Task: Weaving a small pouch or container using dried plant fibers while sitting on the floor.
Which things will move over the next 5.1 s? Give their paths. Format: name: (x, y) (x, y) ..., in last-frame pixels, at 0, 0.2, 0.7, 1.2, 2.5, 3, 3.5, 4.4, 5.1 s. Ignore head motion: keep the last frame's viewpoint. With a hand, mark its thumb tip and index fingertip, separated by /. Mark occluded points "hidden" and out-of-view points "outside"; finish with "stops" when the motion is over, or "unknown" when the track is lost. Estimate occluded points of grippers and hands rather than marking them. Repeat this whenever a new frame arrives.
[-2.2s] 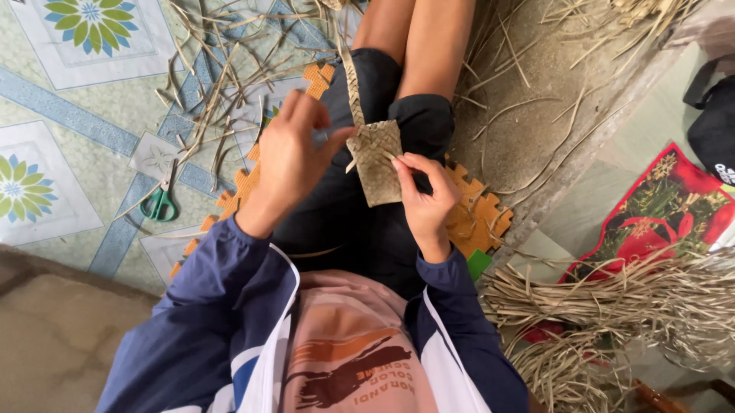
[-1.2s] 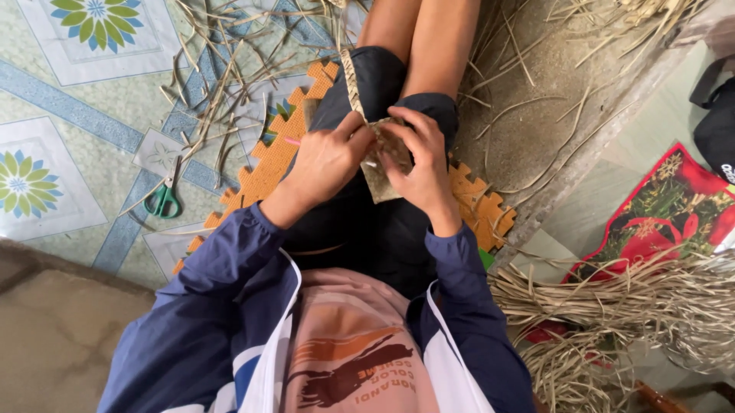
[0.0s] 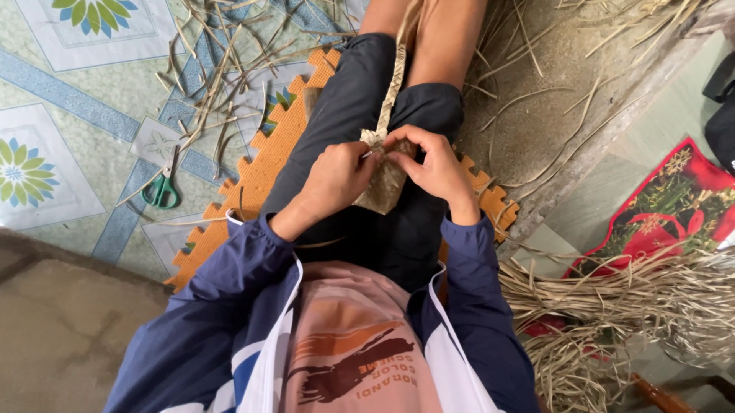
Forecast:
small woven straw pouch with braided strap: (386, 172) (386, 161) (388, 133) (385, 123) (393, 122) (404, 120) stops
pink-handled weaving needle tool: (367, 154) hidden hidden hidden hidden (323, 172) (328, 170) (324, 120) (322, 125)
left hand: (374, 160)/(368, 167) (375, 151)/(370, 161) (384, 142)/(383, 164) (396, 156)/(387, 144) (393, 156)/(395, 152) (392, 145)/(406, 141) (390, 143)/(409, 140) (399, 129)/(401, 139) (397, 131)/(400, 140)
right hand: (388, 156)/(384, 145) (391, 148)/(390, 140) (397, 146)/(399, 142) (399, 141)/(399, 136) (413, 135)/(418, 129) (423, 129)/(425, 127) (424, 131)/(428, 129) (418, 147)/(413, 143) (426, 147)/(429, 145)

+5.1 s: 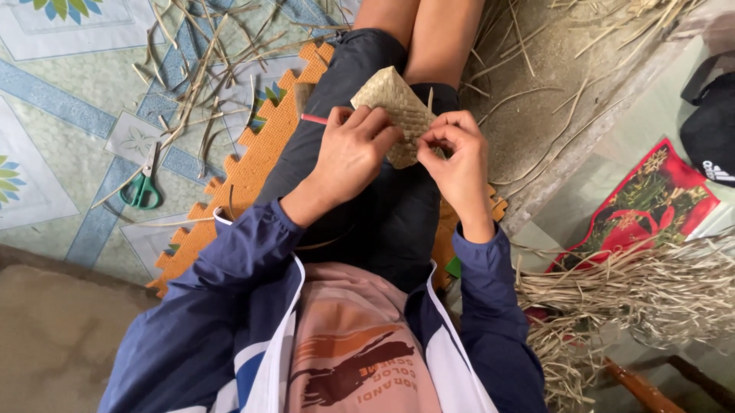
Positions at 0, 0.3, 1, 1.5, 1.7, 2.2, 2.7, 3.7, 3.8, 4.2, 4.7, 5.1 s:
small woven straw pouch with braided strap: (396, 115) (399, 111) (400, 107) (405, 107) (403, 108) (397, 128) (395, 144) (403, 149) (404, 143) (400, 144) (404, 152) (392, 158)
pink-handled weaving needle tool: (316, 119) (320, 123) (313, 126) (292, 127) (296, 107) hidden hidden (289, 176) (314, 166) (336, 149) (347, 167) (348, 142)
left hand: (394, 127)/(396, 136) (398, 131)/(394, 141) (396, 130)/(387, 143) (379, 108)/(375, 115) (400, 104)/(390, 49) (386, 119)/(362, 90) (383, 143)/(363, 109) (388, 169)/(367, 108) (400, 174)/(410, 158) (411, 175)/(410, 172) (422, 192)/(416, 190) (379, 154)/(376, 148)
right hand: (420, 142)/(423, 141) (415, 147)/(419, 147) (418, 142)/(422, 143) (416, 138)/(418, 139) (411, 138)/(421, 144) (416, 144)/(414, 137) (434, 156)/(437, 161) (416, 162)/(428, 147) (407, 155)/(420, 146) (413, 139)/(432, 175) (417, 140)/(440, 176) (409, 153)/(415, 158)

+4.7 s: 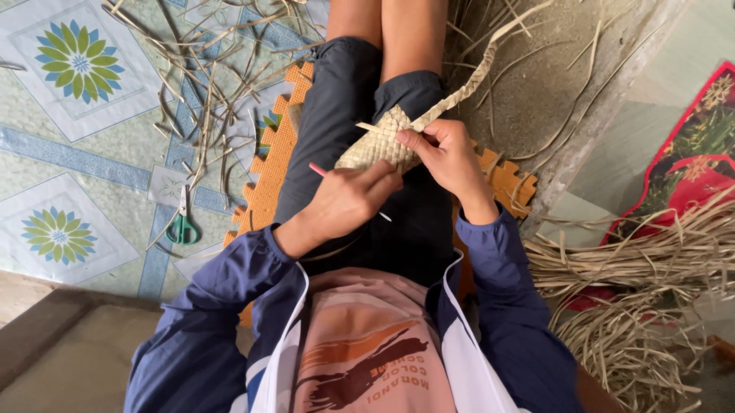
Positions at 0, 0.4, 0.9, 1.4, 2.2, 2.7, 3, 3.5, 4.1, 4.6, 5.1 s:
small woven straw pouch with braided strap: (380, 146) (376, 154) (381, 154) (373, 154) (367, 153) (373, 161) (372, 149) (372, 154) (365, 163) stops
pink-handled weaving needle tool: (319, 171) (331, 149) hidden hidden hidden (334, 185) (303, 190) (306, 179) (287, 152) (349, 154) (345, 154)
left hand: (397, 179)/(394, 178) (362, 154)/(359, 149) (363, 156)/(365, 154) (367, 153)/(362, 153) (364, 153)/(349, 136) (345, 162)/(347, 162) (379, 175)/(375, 164) (378, 178)/(378, 173) (359, 154)/(367, 156) (365, 156)/(358, 158) (366, 156)/(359, 164)
right hand: (398, 131)/(430, 160) (390, 145)/(399, 149) (402, 129)/(401, 125) (378, 144)/(371, 143) (420, 123)/(412, 112) (389, 138)/(387, 133) (383, 136)/(384, 123) (384, 145)/(388, 133) (393, 154)/(382, 159) (385, 158)/(380, 157) (380, 161)/(383, 155)

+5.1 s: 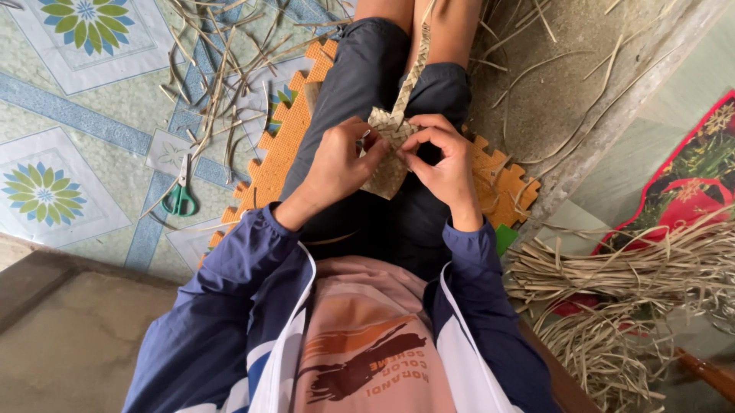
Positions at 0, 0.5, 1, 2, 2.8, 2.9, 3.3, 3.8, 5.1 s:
pink-handled weaving needle tool: (363, 140) (366, 133) (364, 134) hidden (291, 181) (292, 182) (296, 184) (307, 175) (326, 187)
left hand: (385, 145)/(376, 152) (386, 135)/(372, 143) (383, 140)/(368, 149) (370, 140)/(367, 138) (365, 156)/(372, 164) (365, 157)/(371, 168) (373, 166)/(371, 174) (379, 164)/(383, 166) (394, 156)/(395, 154)
right hand: (398, 151)/(402, 146) (396, 150)/(404, 141) (394, 150)/(405, 142) (401, 153)/(407, 138) (397, 160)/(408, 122) (395, 161)/(408, 126) (397, 170)/(407, 136) (399, 165)/(406, 133) (411, 147)/(409, 147)

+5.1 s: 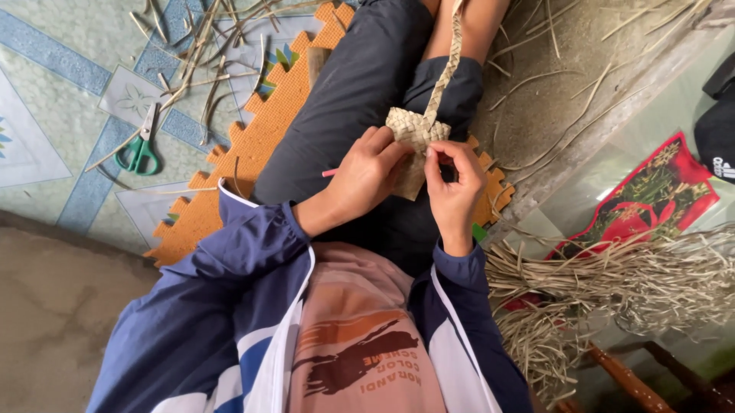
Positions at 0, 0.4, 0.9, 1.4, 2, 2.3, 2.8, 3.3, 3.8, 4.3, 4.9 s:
small woven straw pouch with braided strap: (412, 151) (414, 148) (415, 146) (415, 147) (414, 146) (413, 147) (412, 149) (407, 162) (404, 168) (407, 170) (406, 175)
pink-handled weaving needle tool: (331, 173) (334, 170) (335, 170) (335, 188) (333, 188) (333, 188) (329, 189) (318, 136) (413, 114) (420, 116) (433, 124)
left hand: (410, 153)/(412, 151) (408, 152)/(412, 147) (408, 154)/(412, 150) (412, 157)/(414, 152) (412, 154)/(414, 149) (410, 154)/(416, 146) (408, 158)/(412, 152) (406, 134)/(407, 112) (413, 152)/(409, 139) (419, 159)/(423, 133) (434, 163)/(429, 139)
right hand: (430, 147)/(429, 146) (431, 152)/(428, 147) (432, 149)/(430, 149) (432, 150)/(432, 148) (429, 151)/(425, 148) (433, 149)/(432, 143) (428, 151)/(427, 146) (426, 151)/(427, 145) (424, 157)/(425, 152) (431, 156)/(430, 159) (435, 168)/(429, 168)

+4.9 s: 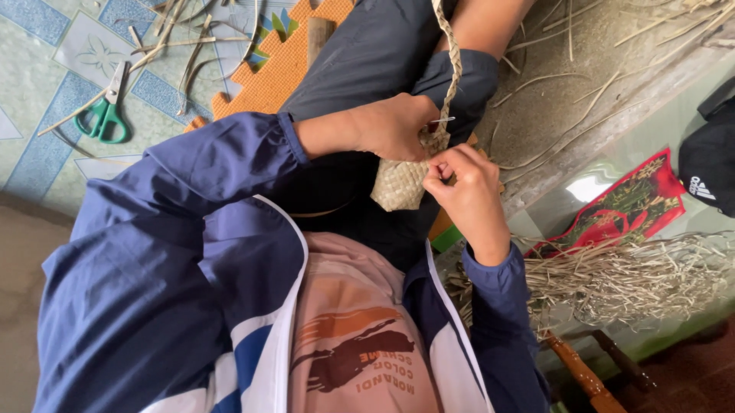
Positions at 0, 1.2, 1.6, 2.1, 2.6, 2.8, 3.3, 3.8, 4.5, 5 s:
small woven straw pouch with braided strap: (404, 171) (396, 166) (400, 175) (403, 174) (405, 167) (414, 161) (412, 156) (401, 161) (400, 160) (395, 162)
pink-handled weaving needle tool: (436, 122) (290, 205) (296, 208) (308, 199) (319, 187) (325, 183) (328, 189) (321, 196) (312, 203) (289, 173)
left hand: (434, 162)/(429, 136) (369, 186)/(374, 178) (380, 182)/(380, 186) (381, 190)/(393, 176) (377, 181)/(398, 166) (393, 166)/(406, 159) (406, 162)/(411, 159) (389, 174)/(389, 172) (386, 182)/(399, 171) (369, 176)/(375, 173)
right hand: (436, 168)/(432, 168) (414, 168)/(431, 111) (410, 177)/(408, 115) (415, 176)/(416, 125) (432, 154)/(464, 105) (419, 177)/(437, 178) (420, 166)/(418, 160) (419, 171)/(419, 167) (423, 174)/(423, 169) (407, 170)/(403, 165)

